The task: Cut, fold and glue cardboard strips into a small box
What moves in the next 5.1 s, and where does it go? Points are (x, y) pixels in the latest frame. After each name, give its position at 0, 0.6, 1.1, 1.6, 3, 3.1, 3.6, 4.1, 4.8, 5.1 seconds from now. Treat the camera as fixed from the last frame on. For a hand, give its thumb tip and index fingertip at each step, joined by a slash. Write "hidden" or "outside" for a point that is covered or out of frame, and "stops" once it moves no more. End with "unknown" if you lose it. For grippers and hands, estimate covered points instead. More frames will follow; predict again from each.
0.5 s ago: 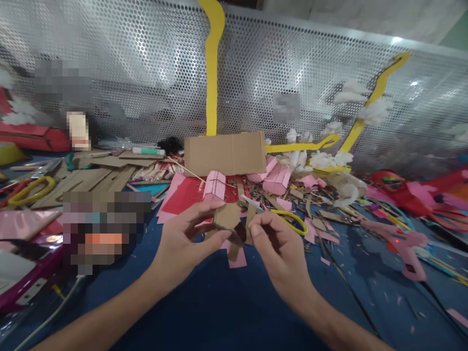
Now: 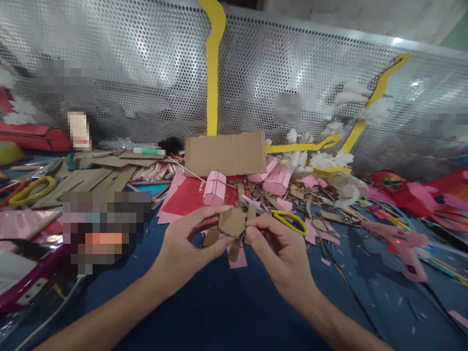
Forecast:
small open cardboard box: (232, 225) (232, 228) (232, 228) (232, 227) (234, 238) (235, 239) (230, 254) (226, 281) (213, 278) (213, 277)
left hand: (228, 237)/(229, 211) (225, 240)/(227, 213) (223, 236)/(230, 215) (222, 235)/(234, 217) (230, 251)/(232, 221) (230, 251)/(233, 221) (221, 239)/(227, 214) (225, 232)/(234, 229) (229, 226)/(222, 239) (227, 225)/(219, 240)
right hand: (249, 229)/(243, 234) (252, 233)/(250, 248) (247, 233)/(246, 245) (247, 233)/(242, 245) (248, 233)/(251, 252) (247, 233)/(252, 252) (263, 224)/(267, 248) (259, 221)/(249, 214) (248, 232)/(242, 239) (247, 232)/(241, 237)

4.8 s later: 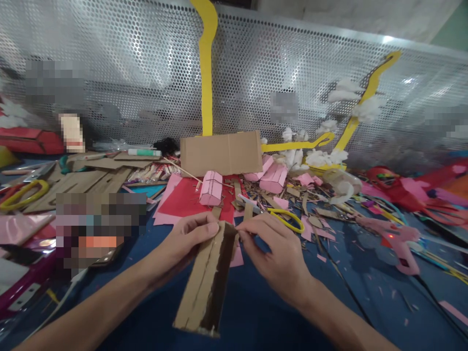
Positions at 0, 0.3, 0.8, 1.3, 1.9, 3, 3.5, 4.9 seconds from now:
small open cardboard box: (208, 278) (208, 277) (209, 279) (205, 280) (210, 275) (227, 242) (228, 245) (229, 249)
left hand: (224, 225)/(217, 239) (222, 224)/(214, 240) (222, 226)/(217, 239) (222, 227)/(226, 236) (223, 225)/(213, 236) (226, 223)/(225, 211) (232, 240)/(229, 210) (232, 241)/(230, 212)
right hand: (243, 231)/(237, 238) (242, 231)/(236, 236) (246, 230)/(236, 238) (244, 233)/(239, 240) (246, 230)/(242, 237) (232, 234)/(231, 243) (237, 237)/(236, 253) (241, 240)/(239, 253)

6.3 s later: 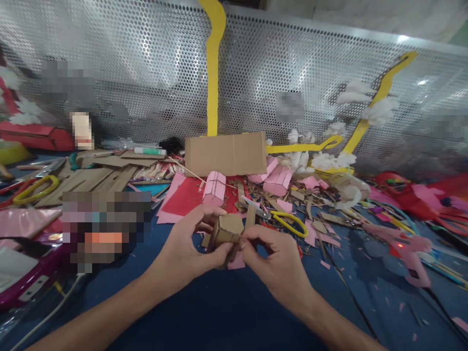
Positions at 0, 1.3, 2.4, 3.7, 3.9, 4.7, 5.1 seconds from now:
small open cardboard box: (227, 237) (224, 230) (223, 216) stops
left hand: (226, 243)/(225, 217) (218, 211)/(221, 202) (226, 224)/(228, 209) (229, 229)/(224, 204) stops
right hand: (246, 243)/(241, 253) (245, 228)/(241, 236) (233, 247)/(230, 251) (238, 242)/(236, 255) (239, 242)/(234, 249) (240, 244)/(235, 252) (238, 245)/(233, 255)

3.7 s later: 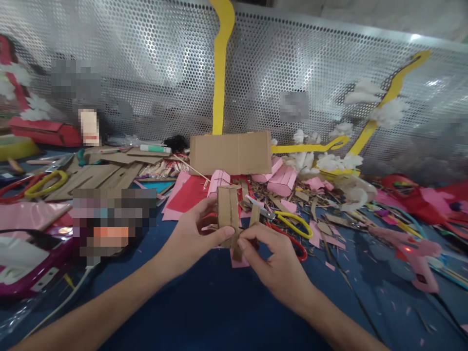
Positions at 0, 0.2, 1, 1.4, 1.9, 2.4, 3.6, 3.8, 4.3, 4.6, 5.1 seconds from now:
small open cardboard box: (228, 216) (230, 217) (228, 216) (229, 218) (229, 219) (230, 217) (234, 219) (237, 224) (236, 227) (234, 224) (243, 240)
left hand: (235, 228)/(230, 203) (235, 231)/(228, 202) (236, 228)/(228, 202) (236, 230)/(230, 203) (236, 230)/(231, 202) (235, 225)/(232, 204) (240, 240)/(238, 210) (241, 241)/(242, 212) (227, 225)/(237, 213) (223, 216)/(237, 213) (246, 264)/(248, 219)
right hand: (243, 241)/(241, 254) (244, 241)/(239, 248) (246, 243)/(241, 251) (243, 244)/(238, 254) (242, 245)/(241, 255) (239, 242)/(240, 252) (245, 246)/(243, 258) (251, 242)/(248, 249) (291, 206)/(291, 228) (285, 202)/(288, 190) (254, 229)/(248, 230)

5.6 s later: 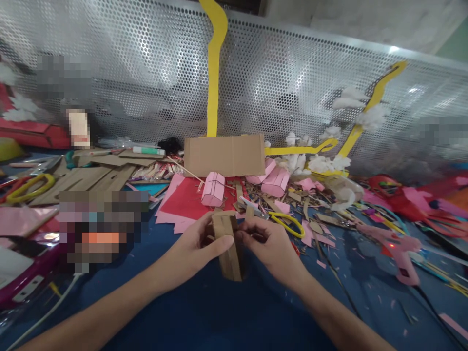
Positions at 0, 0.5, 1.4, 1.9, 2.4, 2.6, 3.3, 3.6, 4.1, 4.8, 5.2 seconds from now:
small open cardboard box: (228, 246) (223, 241) (222, 238) (222, 240) (220, 241) (219, 241) (217, 241) (221, 245) (223, 254) (216, 252) (214, 250)
left hand: (233, 235)/(236, 220) (226, 222)/(236, 218) (225, 221)/(230, 212) (225, 220)/(233, 214) (223, 216)/(232, 220) (223, 217)/(234, 225) (222, 217)/(239, 230) (225, 218)/(237, 225) (229, 229)/(237, 221) (229, 221)/(242, 227) (224, 222)/(234, 221)
right hand: (238, 232)/(236, 235) (240, 231)/(241, 243) (242, 229)/(238, 234) (242, 230)/(241, 240) (243, 234)/(245, 242) (247, 235)/(248, 242) (262, 213)/(260, 230) (250, 223)/(249, 224) (251, 228)/(248, 234) (250, 227)/(252, 233) (245, 228)/(243, 226)

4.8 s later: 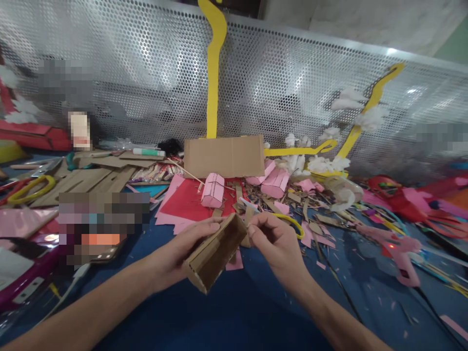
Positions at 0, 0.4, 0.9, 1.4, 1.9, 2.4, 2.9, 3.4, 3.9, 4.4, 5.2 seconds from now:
small open cardboard box: (216, 253) (214, 251) (214, 251) (214, 250) (214, 250) (212, 243) (213, 256) (220, 266) (211, 261) (213, 242) (221, 241)
left hand: (229, 221)/(242, 228) (224, 223)/(234, 222) (225, 225)/(230, 219) (226, 225)/(230, 220) (227, 224)/(229, 222) (222, 217)/(232, 224) (226, 226)/(235, 224) (235, 238)/(242, 230) (231, 232)/(238, 233) (216, 212)/(225, 212) (219, 215)/(224, 207)
right hand: (250, 228)/(252, 234) (244, 228)/(243, 227) (249, 225)/(249, 241) (249, 224)/(252, 239) (249, 221)/(250, 238) (270, 205)/(269, 228) (246, 230)/(243, 233) (247, 233)/(240, 239) (246, 235)/(239, 242) (248, 226)/(252, 242) (239, 241)/(237, 250)

